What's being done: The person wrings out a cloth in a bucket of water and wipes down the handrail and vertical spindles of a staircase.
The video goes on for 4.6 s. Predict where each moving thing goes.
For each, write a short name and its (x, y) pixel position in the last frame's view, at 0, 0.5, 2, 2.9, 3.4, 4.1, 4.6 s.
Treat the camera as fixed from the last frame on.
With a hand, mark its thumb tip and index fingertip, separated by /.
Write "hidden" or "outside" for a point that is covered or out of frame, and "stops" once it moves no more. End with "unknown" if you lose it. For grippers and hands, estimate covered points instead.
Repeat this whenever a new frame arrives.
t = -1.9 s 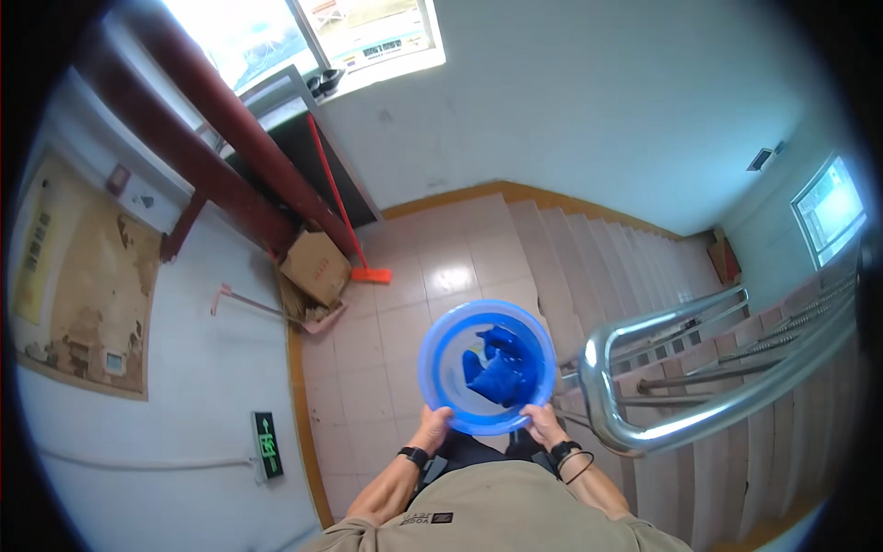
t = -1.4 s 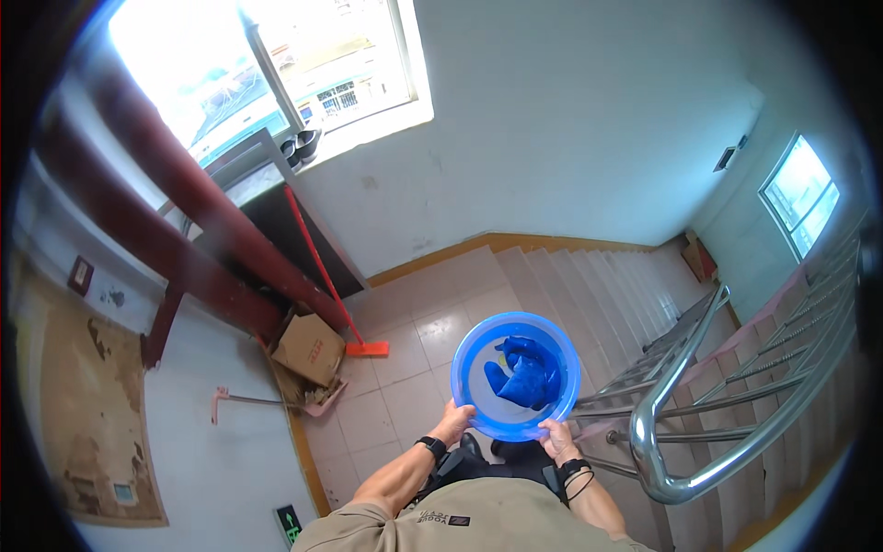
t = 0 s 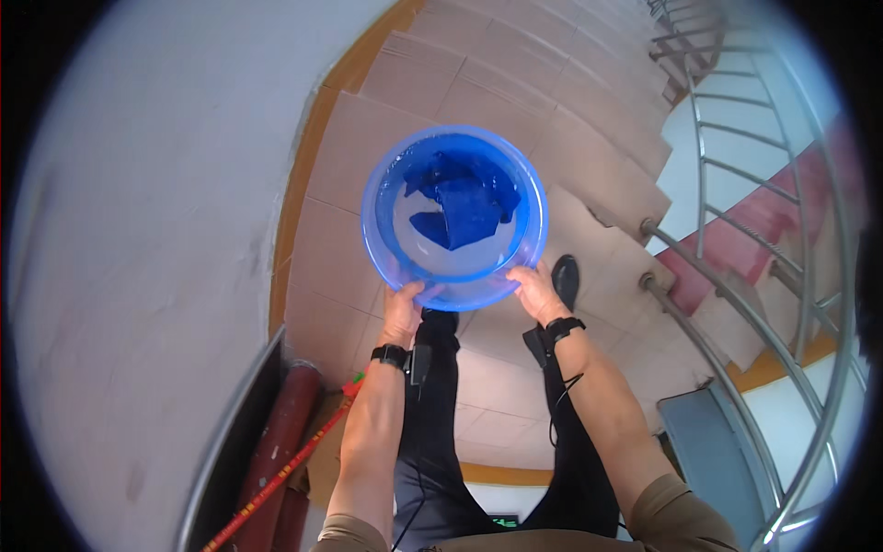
blue plastic basin: (455, 218) (434, 184) stops
blue cloth: (462, 201) (438, 176) (444, 185) (405, 227) (385, 253) (384, 257) (377, 234)
left hand: (422, 285)/(409, 254) (407, 243)/(398, 225) (427, 220)/(416, 222) (375, 198)/(394, 198) (396, 207)/(396, 203) (373, 218)/(388, 198) (391, 195)/(386, 195)
right hand: (509, 271)/(507, 254) (481, 229)/(479, 216) (460, 203)/(469, 191) (415, 196)/(411, 206) (406, 210)/(402, 215) (370, 256)/(374, 262) (373, 278)/(381, 258)

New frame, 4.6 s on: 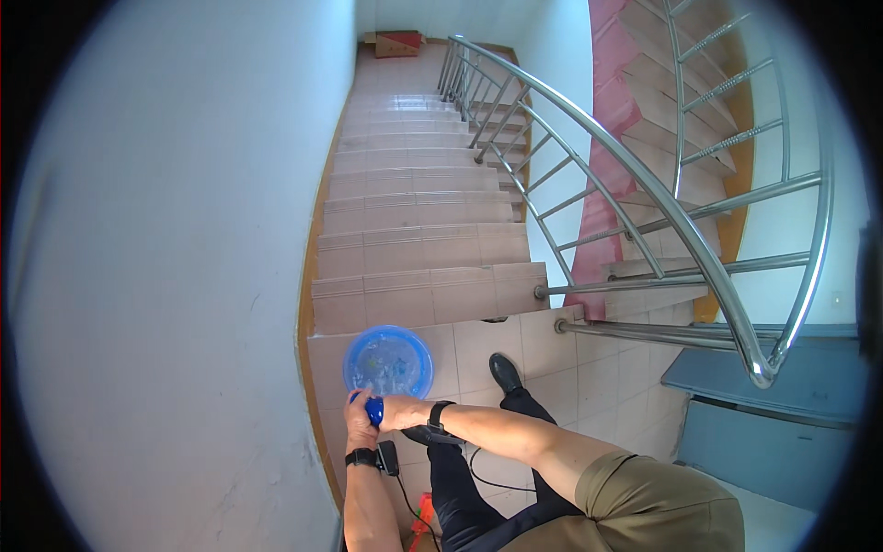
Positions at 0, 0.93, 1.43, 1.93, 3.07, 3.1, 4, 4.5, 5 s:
blue cloth: (373, 408) (385, 441) (378, 436) (518, 408) (719, 365) (725, 366) (765, 368) (759, 338) (755, 330)
left hand: (369, 388)/(366, 388) (357, 419)/(364, 412) (354, 414)/(357, 416) (481, 394)/(474, 382) (707, 355)/(698, 341) (716, 358)/(707, 345) (775, 355)/(772, 350) (761, 335)/(756, 318) (742, 367)/(751, 326)
right hand: (382, 429)/(381, 419) (387, 462)/(392, 457) (400, 453)/(398, 431) (528, 393)/(502, 395) (737, 360)/(743, 357) (742, 358)/(747, 357) (766, 366)/(769, 362) (763, 327)/(778, 321) (748, 326)/(765, 324)

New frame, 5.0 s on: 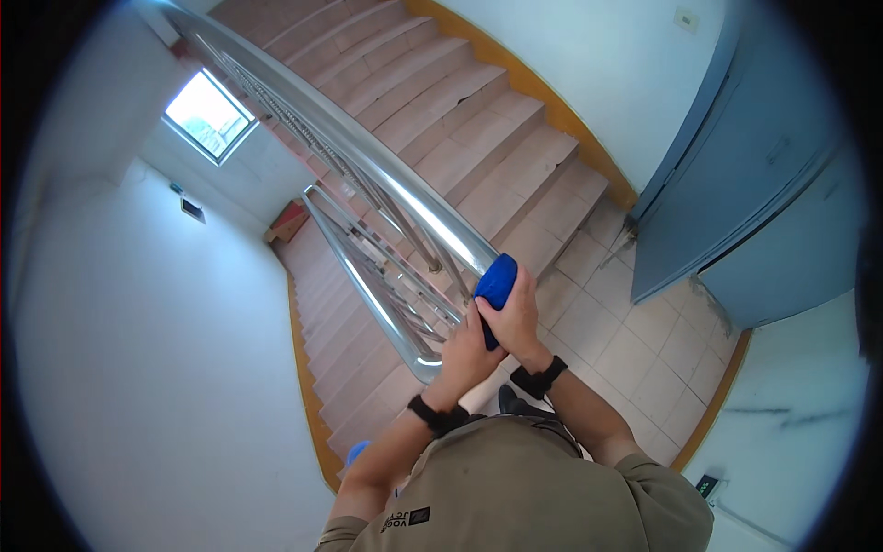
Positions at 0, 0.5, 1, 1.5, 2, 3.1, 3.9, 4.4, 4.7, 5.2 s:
blue cloth: (494, 293) (485, 273) (499, 319) (494, 294) (501, 273) (517, 336) (531, 320) (491, 364) (473, 363) (469, 361)
left hand: (506, 343)/(473, 303) (515, 321)/(466, 286) (485, 359)/(473, 316) (524, 324)/(486, 301) (530, 331)/(479, 293) (501, 371)/(506, 326) (520, 378)/(508, 314) (463, 382)/(475, 345) (438, 379)/(417, 348) (447, 355)/(464, 346)
right hand: (479, 300)/(517, 260) (475, 282)/(480, 231) (492, 313)/(511, 291) (481, 294)/(500, 238) (484, 282)/(495, 236) (536, 329)/(519, 323) (535, 298)/(541, 290) (512, 355)/(507, 342) (501, 355)/(486, 347) (489, 411)/(494, 393)

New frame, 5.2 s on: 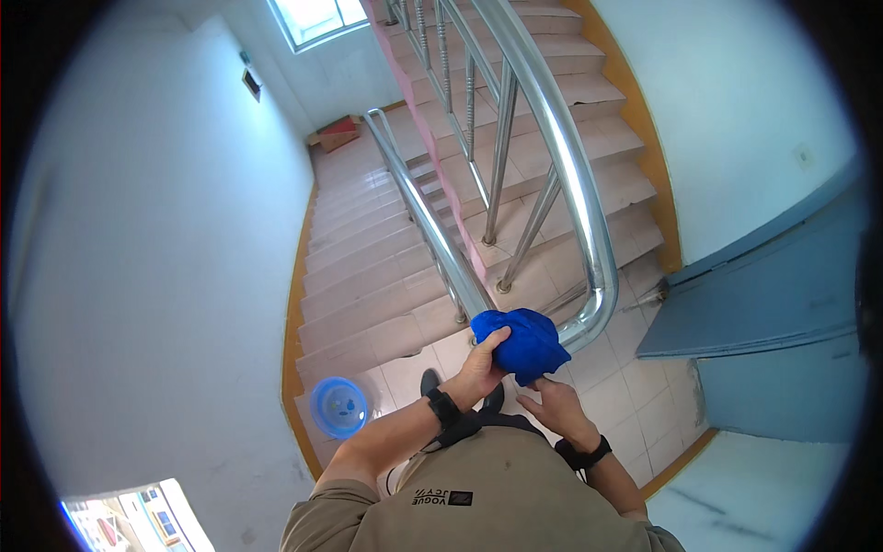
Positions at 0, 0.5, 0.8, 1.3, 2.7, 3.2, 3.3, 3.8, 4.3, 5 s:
blue cloth: (521, 344) (502, 335) (485, 322) (502, 336) (487, 307) (502, 329) (497, 325) (494, 317) (466, 271) (507, 344)
left hand: (510, 329)/(516, 327) (498, 320)/(490, 329) (481, 315)/(468, 318) (492, 315)/(498, 314) (476, 281)/(498, 289) (487, 340)/(473, 317) (477, 336)/(465, 296) (485, 327)/(509, 311) (471, 295)/(478, 265) (500, 367)/(523, 339)
right hand: (520, 399)/(528, 383) (507, 357)/(509, 322) (486, 351)/(493, 314) (525, 372)/(513, 332) (488, 333)/(497, 292) (512, 373)/(519, 324) (507, 369)/(520, 324) (496, 331)/(507, 320) (467, 289)/(480, 275) (502, 373)/(528, 338)

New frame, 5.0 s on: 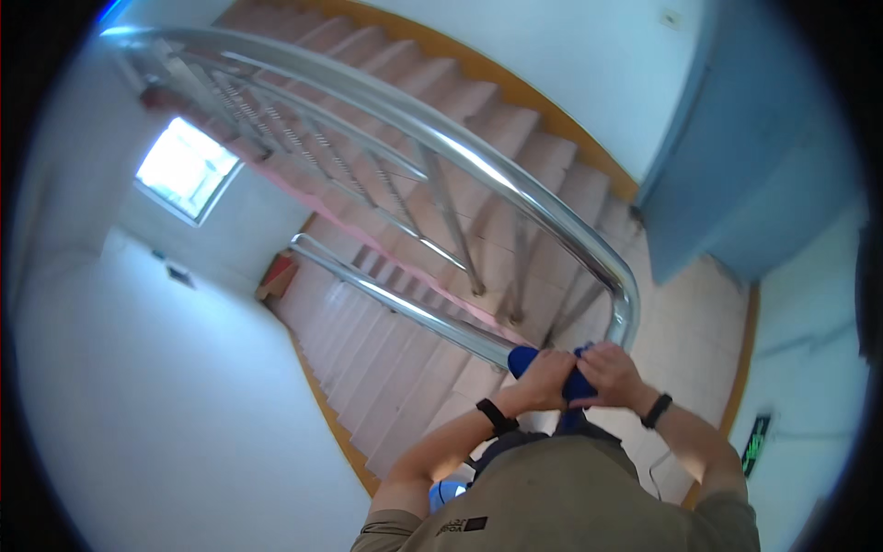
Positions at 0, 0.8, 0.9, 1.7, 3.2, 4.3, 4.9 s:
blue cloth: (566, 377) (596, 312) (597, 312) (572, 281) (587, 289) (610, 348) (609, 350)
left hand: (572, 397)/(575, 363) (613, 337)/(583, 315) (612, 338)/(582, 315) (609, 325)/(594, 312) (622, 323)/(605, 311) (598, 390)/(595, 362) (599, 405)/(596, 367)
right hand: (579, 402)/(581, 362) (607, 309)/(625, 286) (608, 312)/(620, 294) (576, 301)/(581, 248) (586, 304)/(585, 255) (606, 348)/(632, 332) (630, 346)/(627, 330)

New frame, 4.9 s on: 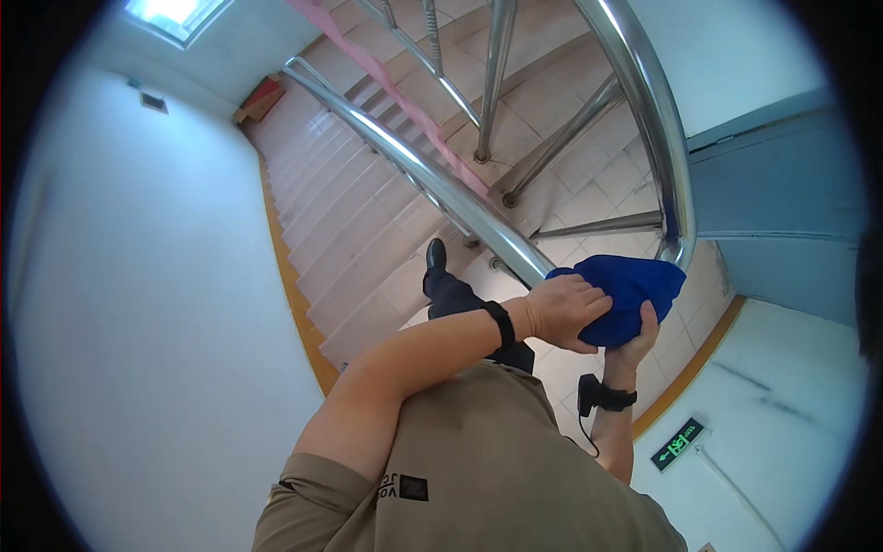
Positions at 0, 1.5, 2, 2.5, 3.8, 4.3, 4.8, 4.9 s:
blue cloth: (624, 294) (595, 308) (587, 293) (542, 260) (518, 226) (516, 232) (553, 267) (549, 264)
left hand: (590, 349)/(605, 306) (551, 294)/(585, 278) (548, 278)/(573, 266) (500, 244)/(535, 224) (487, 225)/(521, 210) (480, 224)/(514, 220) (513, 253)/(549, 233) (508, 250)/(544, 231)
right hand: (649, 303)/(646, 280) (612, 307)/(635, 328) (598, 294)/(610, 341) (524, 234)/(553, 282) (507, 223)/(533, 221) (514, 204)/(536, 252) (551, 253)/(567, 302) (548, 254)/(567, 297)

